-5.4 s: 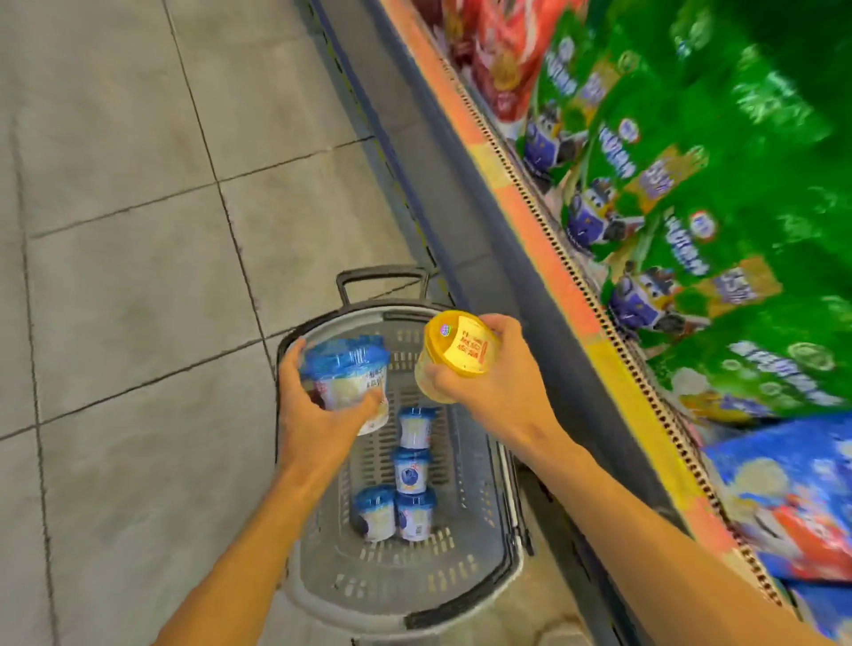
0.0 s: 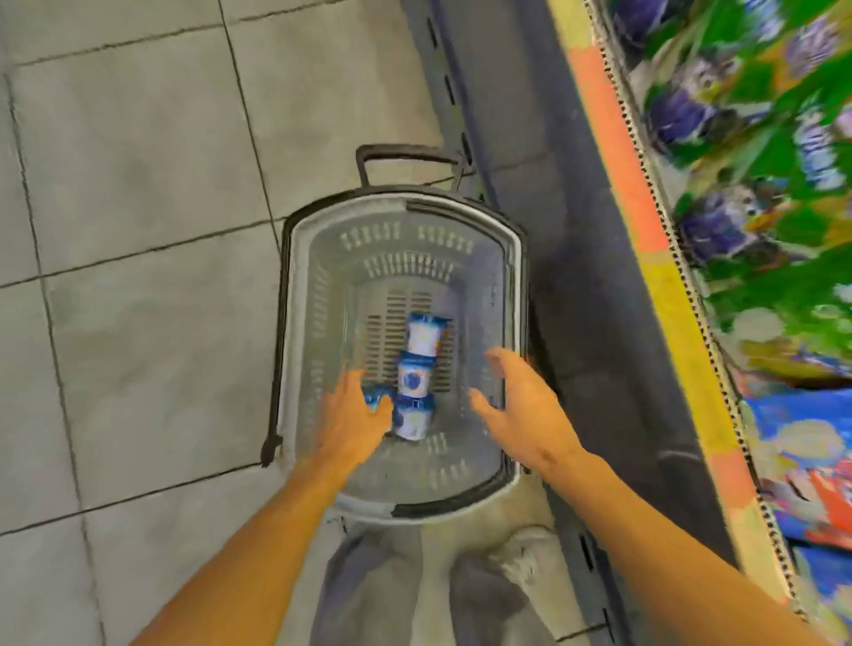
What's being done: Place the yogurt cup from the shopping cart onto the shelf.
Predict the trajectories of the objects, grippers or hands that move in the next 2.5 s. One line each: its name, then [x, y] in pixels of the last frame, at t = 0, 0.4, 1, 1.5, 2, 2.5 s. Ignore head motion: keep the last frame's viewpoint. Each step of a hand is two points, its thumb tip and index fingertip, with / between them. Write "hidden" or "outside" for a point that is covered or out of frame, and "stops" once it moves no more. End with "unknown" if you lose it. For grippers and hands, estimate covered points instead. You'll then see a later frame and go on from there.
blue-lidded yogurt cup: [378, 402] [378, 402] [380, 398] [379, 346] [848, 146] hidden
blue-lidded yogurt cup: [425, 334] [425, 334] [422, 329] [444, 301] outside hidden
left hand: [387, 399]/[365, 374] [382, 400]/[361, 391] [403, 397]/[374, 384] [403, 352]/[368, 330] [818, 258]/[663, 99] unknown
right hand: [469, 392]/[484, 352] [418, 367]/[442, 343] [407, 332]/[443, 314] [424, 310]/[465, 277] outside unknown

